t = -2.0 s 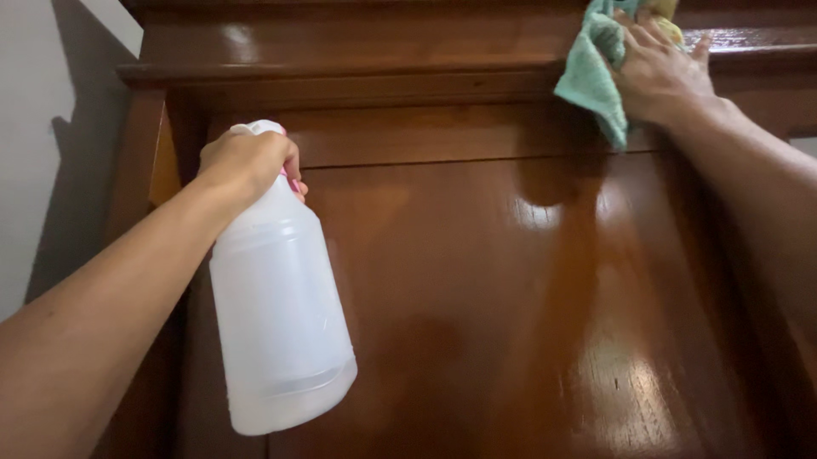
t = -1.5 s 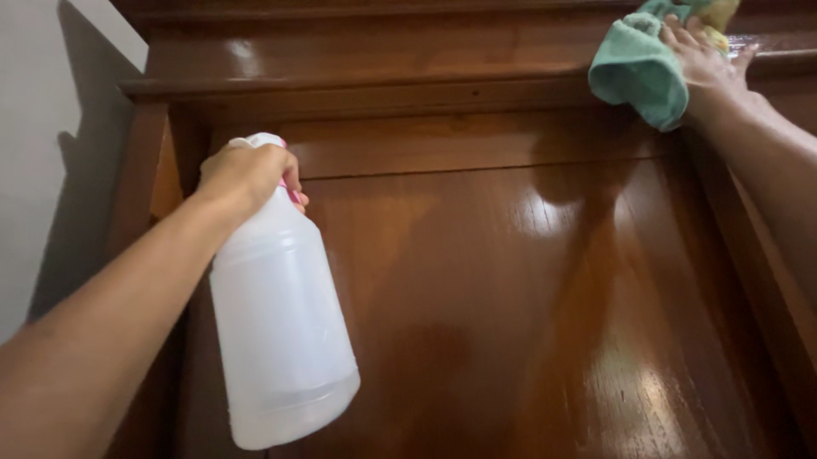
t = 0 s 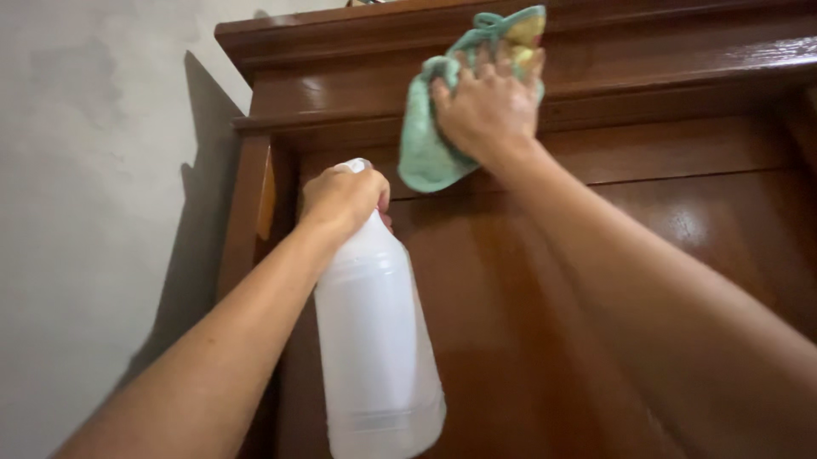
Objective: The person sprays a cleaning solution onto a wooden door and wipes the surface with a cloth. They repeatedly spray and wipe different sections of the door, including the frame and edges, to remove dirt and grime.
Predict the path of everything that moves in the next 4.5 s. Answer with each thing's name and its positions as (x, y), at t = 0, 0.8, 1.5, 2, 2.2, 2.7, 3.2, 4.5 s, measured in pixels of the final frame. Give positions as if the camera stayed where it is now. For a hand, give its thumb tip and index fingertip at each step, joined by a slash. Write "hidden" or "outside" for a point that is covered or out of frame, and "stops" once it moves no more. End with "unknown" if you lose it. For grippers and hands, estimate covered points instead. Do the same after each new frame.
white spray bottle with pink nozzle: (373, 325) (377, 319) (361, 312) (352, 318) (348, 313) (345, 313) (357, 325) (330, 379)
green cleaning cloth: (453, 105) (419, 114) (549, 98) (626, 99) (676, 98) (718, 109) (655, 86) (367, 126)
left hand: (378, 197)/(383, 202) (380, 193)/(385, 191) (367, 193)/(372, 192) (361, 198)/(362, 195) (361, 197)/(351, 184) (360, 196)/(356, 196) (369, 207)/(372, 206) (343, 249)/(347, 263)
right hand: (439, 79)/(463, 44) (397, 136)/(409, 64) (512, 122)/(540, 39) (591, 122)/(627, 37) (640, 116)/(679, 28) (686, 111)/(732, 39) (648, 93)/(659, 66) (351, 109)/(379, 78)

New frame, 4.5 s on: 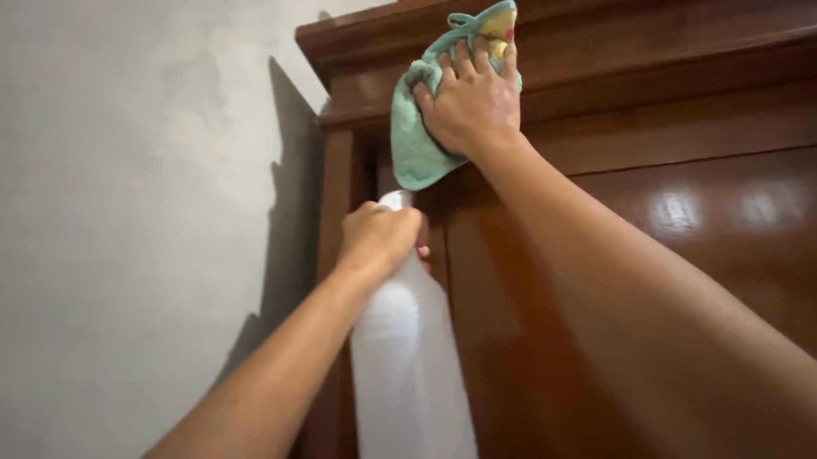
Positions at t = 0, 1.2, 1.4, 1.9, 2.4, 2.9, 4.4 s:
white spray bottle with pink nozzle: (406, 357) (448, 376) (454, 381) (455, 380) (444, 397) (413, 441) outside
green cleaning cloth: (434, 102) (392, 122) (393, 124) (354, 126) (358, 133) (379, 174) (370, 264)
left hand: (415, 231)/(419, 245) (461, 228)/(464, 237) (468, 233)/(471, 248) (465, 232)/(472, 237) (454, 243)/(462, 261) (426, 312)/(428, 281) (395, 444)/(394, 439)
right hand: (418, 85)/(446, 49) (373, 102)/(388, 79) (373, 90)/(395, 73) (343, 91)/(370, 86) (340, 119)/(350, 97) (364, 181)/(358, 144) (360, 272)/(373, 212)

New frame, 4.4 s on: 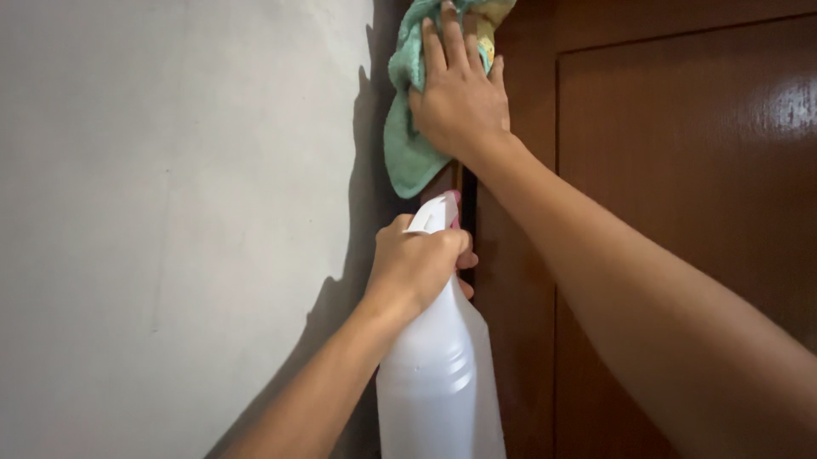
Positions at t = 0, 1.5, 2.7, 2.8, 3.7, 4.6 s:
white spray bottle with pink nozzle: (437, 370) outside outside outside outside outside
green cleaning cloth: (428, 87) (419, 173) (401, 234) (400, 222) (343, 151) (376, 227)
left hand: (457, 243)/(456, 244) (447, 331)/(451, 341) (401, 409)/(412, 407) (400, 415)/(414, 408) (360, 407)/(384, 398) outside
right hand: (417, 96)/(432, 19) (403, 192)/(420, 118) (386, 254)/(403, 181) (385, 234)/(406, 163) (354, 114)/(365, 102) (367, 234)/(399, 166)

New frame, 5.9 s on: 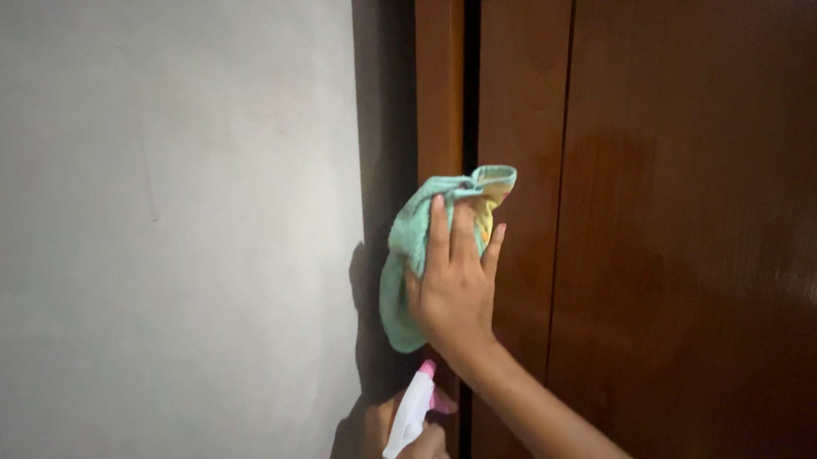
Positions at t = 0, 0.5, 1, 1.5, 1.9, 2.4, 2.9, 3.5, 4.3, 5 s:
white spray bottle with pink nozzle: (412, 418) (412, 442) outside (403, 446) (453, 424) (457, 401) (469, 390) (451, 408) (456, 432) (486, 411)
green cleaning cloth: (428, 252) (426, 324) (431, 363) (503, 374) (564, 384) (567, 402) (548, 425) (566, 426) (590, 418) (579, 416)
left hand: (424, 422)/(438, 387) (425, 444)/(436, 404) (436, 451)/(444, 415) (433, 444)/(438, 409) (489, 424)/(483, 383) (494, 396)/(478, 347) (503, 385)/(509, 364) (479, 380)/(482, 359) (483, 365)/(479, 350) (542, 403)/(507, 332)
right hand: (411, 265)/(442, 202) (409, 345)/(438, 282) (430, 378)/(447, 320) (546, 356)/(531, 328) (576, 367)/(540, 349) (645, 371)/(584, 361) (578, 439)/(578, 342) (606, 381)/(580, 368) (602, 357)/(609, 378) (575, 383)/(563, 341)

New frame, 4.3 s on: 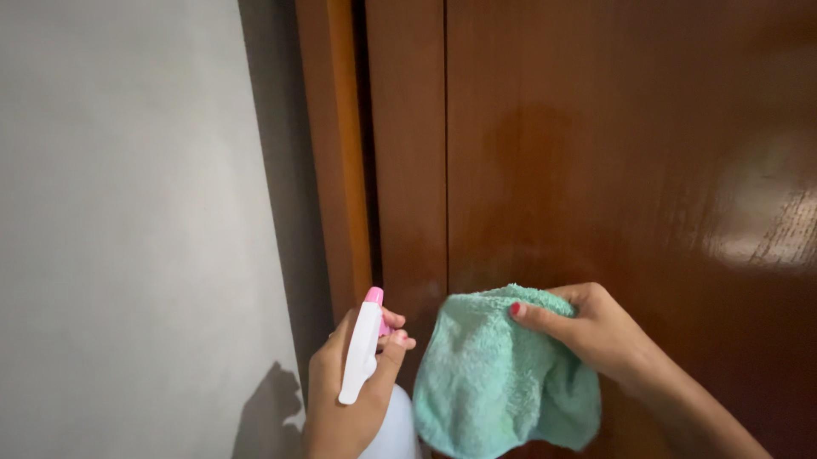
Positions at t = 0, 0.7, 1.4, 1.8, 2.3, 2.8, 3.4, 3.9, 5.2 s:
white spray bottle with pink nozzle: (373, 402) (404, 377) (421, 397) (393, 396) (362, 374) (374, 346) (370, 307) (359, 291) (380, 311)
green cleaning cloth: (504, 370) (491, 369) (506, 324) (523, 191) (472, 327) (467, 233) outside outside (488, 318)
left hand: (398, 332)/(395, 318) (455, 362)/(425, 298) (447, 328)/(439, 310) (401, 309)/(402, 299) (386, 324)/(386, 316) (397, 313)/(395, 292) (389, 286)/(382, 268) (382, 277)/(380, 264) (389, 276)/(394, 268)
right hand: (513, 312)/(521, 331) (486, 339)/(477, 301) (511, 293)/(510, 268) (507, 203)/(480, 170) (456, 375)/(423, 346) (456, 264)/(413, 249) outside outside (467, 355)/(446, 344)

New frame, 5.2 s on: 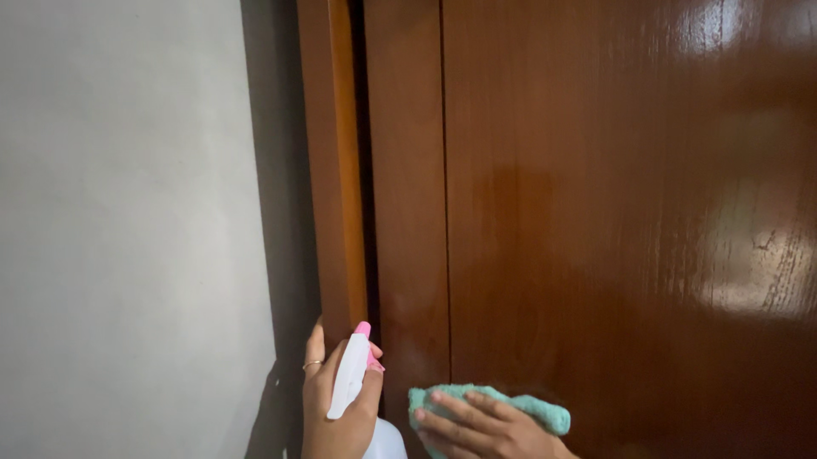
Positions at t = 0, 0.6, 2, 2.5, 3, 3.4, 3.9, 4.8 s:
white spray bottle with pink nozzle: (361, 408) (393, 437) (427, 388) (422, 383) (430, 386) (432, 396) (436, 420) (442, 431)
green cleaning cloth: (479, 408) (498, 387) outside (633, 1) (640, 5) (607, 189) (594, 323) outside
left hand: (371, 369)/(376, 359) (398, 367)/(396, 353) (449, 359)/(445, 348) (446, 364)/(442, 352) (456, 361)/(451, 351) (458, 367)/(453, 357) (460, 376)/(452, 365) (460, 377)/(456, 368)
right hand: (457, 452)/(435, 438) (486, 424)/(450, 400) (602, 12)/outside unknown

